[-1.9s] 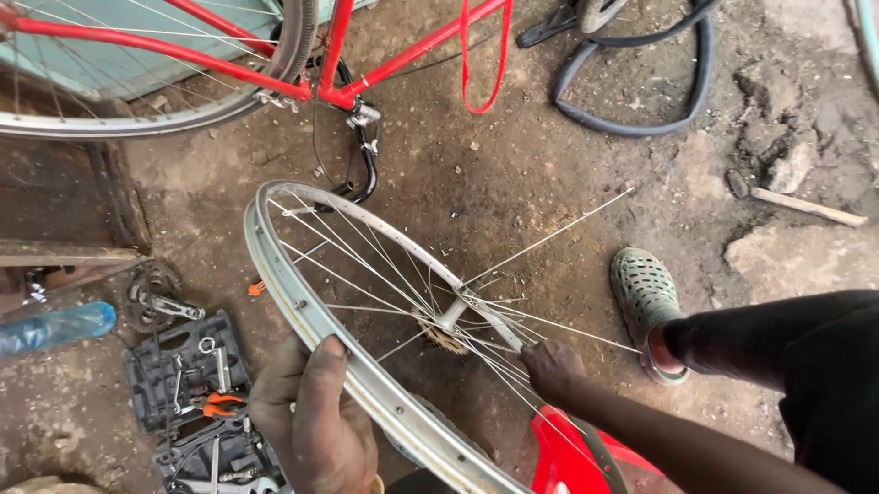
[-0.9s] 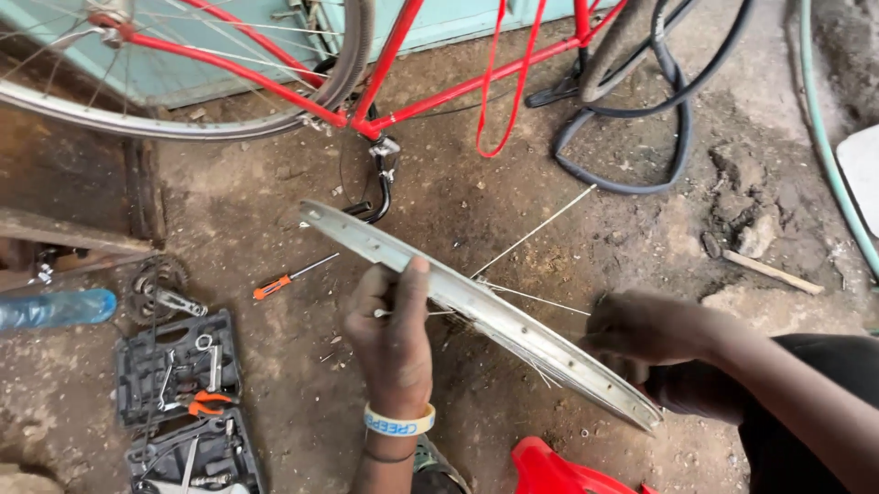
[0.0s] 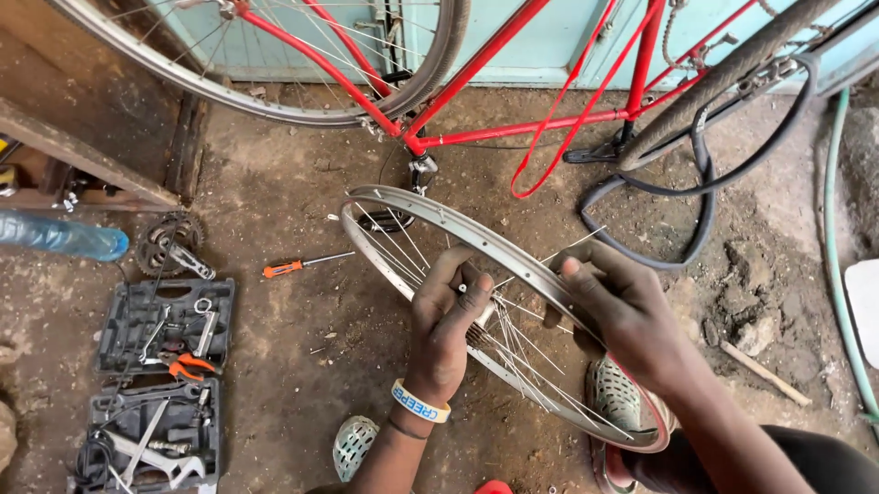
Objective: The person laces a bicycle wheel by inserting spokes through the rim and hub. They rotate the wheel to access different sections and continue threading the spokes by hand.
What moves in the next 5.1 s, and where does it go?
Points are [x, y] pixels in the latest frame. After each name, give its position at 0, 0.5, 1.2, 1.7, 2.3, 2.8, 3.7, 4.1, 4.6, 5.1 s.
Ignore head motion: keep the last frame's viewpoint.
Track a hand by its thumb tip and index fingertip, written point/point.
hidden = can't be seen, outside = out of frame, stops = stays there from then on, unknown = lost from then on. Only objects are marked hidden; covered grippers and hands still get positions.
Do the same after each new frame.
silver bicycle wheel with loose spokes, no tire: [486, 313] [473, 305] [480, 296] [475, 297] [484, 286] [484, 288] [500, 297] [497, 304] [500, 311] [505, 311]
left hand: [486, 280]/[488, 251] [511, 277]/[526, 281] [547, 297]/[556, 310] [504, 296]/[501, 295] [528, 275]/[543, 290] [529, 276]/[537, 305] [538, 293]/[540, 325] [532, 289]/[538, 311] [525, 287]/[536, 308] [532, 286]/[549, 260]
right hand: [566, 262]/[548, 271] [528, 288]/[539, 267] [560, 267]/[554, 234] [528, 272]/[530, 269] [528, 284]/[530, 278] [540, 255]/[545, 253] [566, 266]/[577, 304] [545, 279]/[533, 258] [539, 269]/[540, 266] [546, 273]/[535, 253]

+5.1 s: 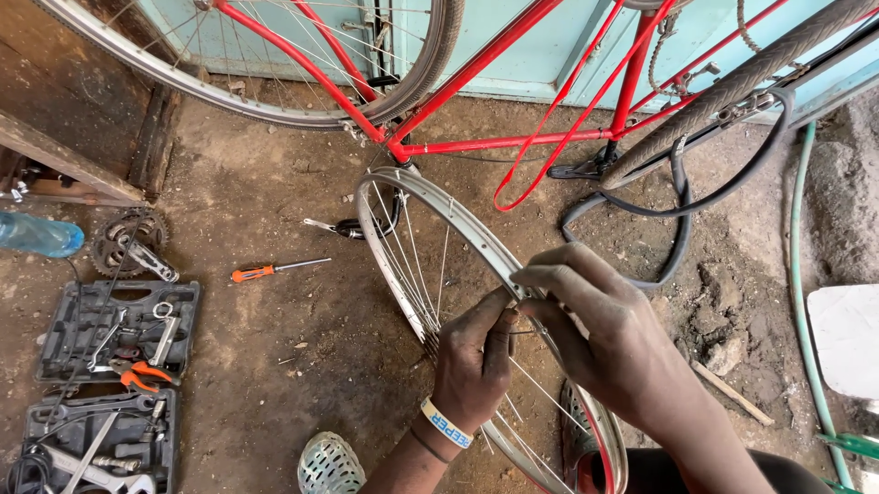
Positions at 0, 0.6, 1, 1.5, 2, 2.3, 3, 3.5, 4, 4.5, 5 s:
silver bicycle wheel with loose spokes, no tire: [481, 340] [476, 333] [487, 316] [489, 316] [483, 314] [484, 315] [485, 313] [484, 318] [465, 322] [460, 328] [478, 332]
left hand: [510, 313]/[528, 285] [508, 311]/[522, 322] [508, 316]/[507, 332] [502, 292]/[501, 321] [499, 288]/[497, 316] [500, 288]/[498, 316] [498, 289]/[496, 317] [497, 294]/[507, 307] [520, 305]/[524, 333] [516, 306]/[529, 316] [520, 313]/[531, 328]
right hand: [526, 305]/[515, 283] [558, 285]/[553, 300] [570, 257]/[564, 274] [565, 254]/[563, 272] [560, 257]/[556, 275] [564, 259]/[561, 273] [559, 258]/[557, 277] [538, 277]/[538, 292] [560, 297]/[529, 295] [530, 297]/[518, 289] [515, 306]/[569, 316]

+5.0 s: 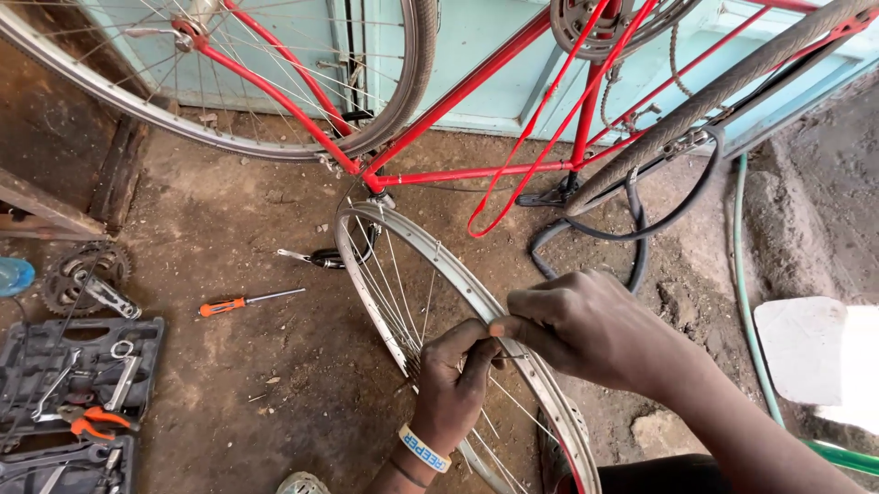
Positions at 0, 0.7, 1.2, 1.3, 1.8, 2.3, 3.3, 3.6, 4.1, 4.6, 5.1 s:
silver bicycle wheel with loose spokes, no tire: [459, 357] [437, 390] [447, 389] [449, 388] [449, 387] [446, 386] [440, 380] [434, 366] [445, 351] [449, 321] [459, 302]
left hand: [497, 337]/[508, 351] [483, 346]/[503, 339] [493, 353]/[510, 344] [492, 349]/[513, 340] [498, 351]/[504, 368] [500, 354]/[504, 367] [479, 337]/[480, 330] [449, 327]/[436, 320] [456, 319]/[452, 314] [448, 301]/[443, 310] [496, 327]/[467, 359]
right hand: [493, 329]/[542, 338] [468, 343]/[504, 335] [485, 334]/[533, 356] [488, 342]/[519, 341] [495, 340]/[525, 353] [501, 375]/[537, 381] [538, 359]/[532, 360] [564, 389]/[559, 377] [548, 362]/[538, 368] [532, 295]/[526, 302] [539, 278]/[540, 289]

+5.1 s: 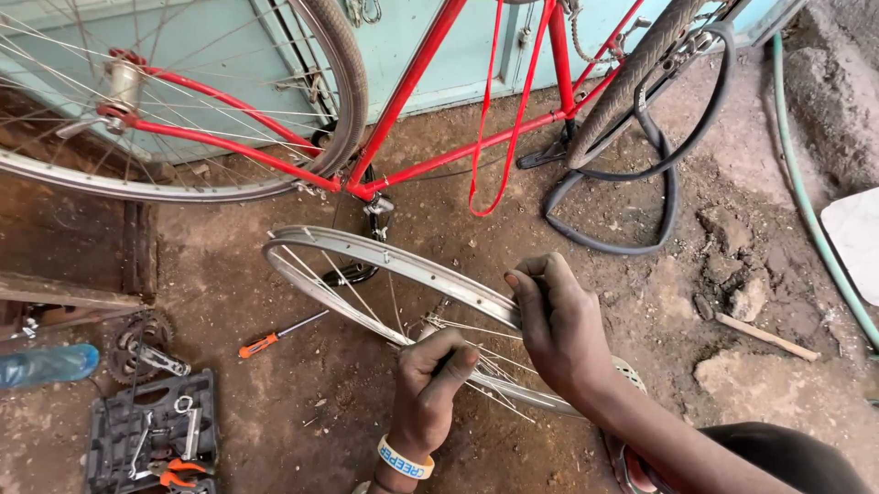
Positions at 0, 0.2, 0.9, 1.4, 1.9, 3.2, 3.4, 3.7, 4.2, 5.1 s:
silver bicycle wheel with loose spokes, no tire: [433, 327] [431, 328] [418, 341] [423, 336] [396, 352] [384, 365] [383, 364] [382, 365] [379, 370] [375, 372]
left hand: [474, 347]/[457, 382] [478, 336]/[468, 370] [464, 335]/[447, 369] [464, 342]/[478, 342] [466, 346]/[478, 344] [482, 347]/[495, 348] stops
right hand: [514, 280]/[519, 290] [516, 274]/[521, 284] [502, 282]/[510, 293] [499, 291]/[509, 307] [485, 352]/[466, 331] [460, 331]/[515, 363] [472, 336]/[496, 329] [474, 331]/[518, 350] [471, 337]/[514, 351] [474, 347]/[502, 343]

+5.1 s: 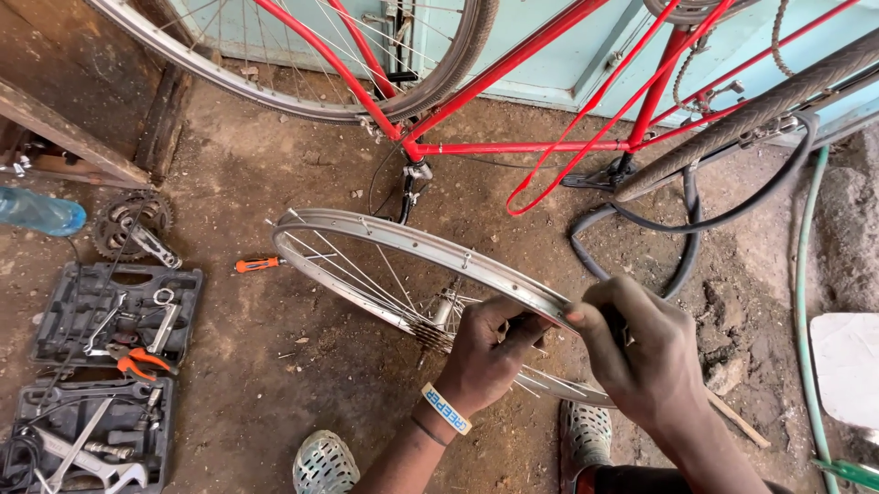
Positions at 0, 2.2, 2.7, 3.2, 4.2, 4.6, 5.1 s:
silver bicycle wheel with loose spokes, no tire: [445, 313] [431, 306] [431, 309] [441, 318] [479, 313] [532, 287] [486, 313]
left hand: [550, 319]/[563, 321] [412, 287]/[422, 280] [434, 281]/[436, 281] [469, 284]/[462, 291] [441, 304]/[427, 285] [524, 320]/[496, 294] [454, 337]/[465, 328]
right hand: [571, 316]/[587, 324] [517, 363]/[509, 361] [462, 394]/[445, 354] [446, 358]/[445, 333] [512, 431]/[485, 393] [564, 322]/[587, 335] [571, 260]/[566, 267]

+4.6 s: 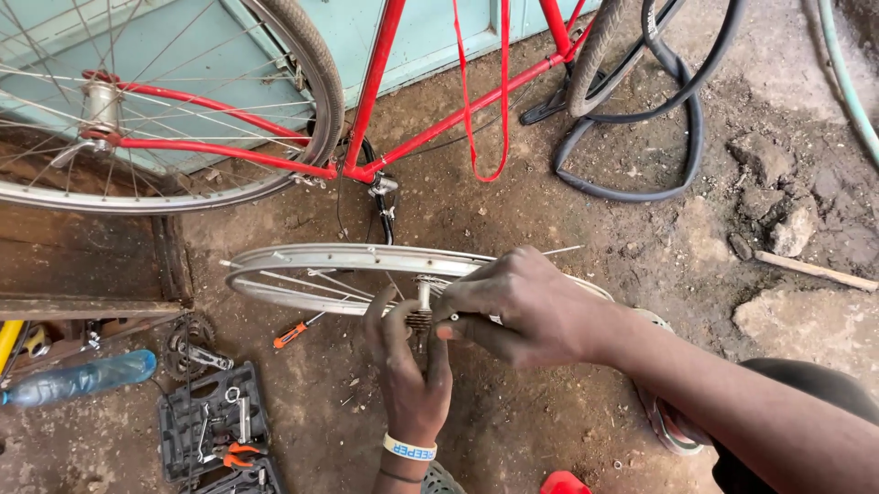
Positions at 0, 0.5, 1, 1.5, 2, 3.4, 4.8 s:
silver bicycle wheel with loose spokes, no tire: [424, 299] [432, 323] [432, 361] [436, 370] [431, 370] [387, 303] [352, 320]
left hand: [441, 328]/[422, 307] [407, 361]/[416, 347] [416, 402]/[423, 407] [422, 404]/[429, 402] [404, 407]/[416, 407] [414, 309]/[422, 283] [411, 305]/[424, 322]
right hand: [439, 333]/[474, 331] [476, 242]/[475, 250] [467, 352]/[440, 348] [478, 354]/[470, 350] [565, 366]/[560, 358] [433, 263]/[443, 302] [397, 264]/[407, 271]

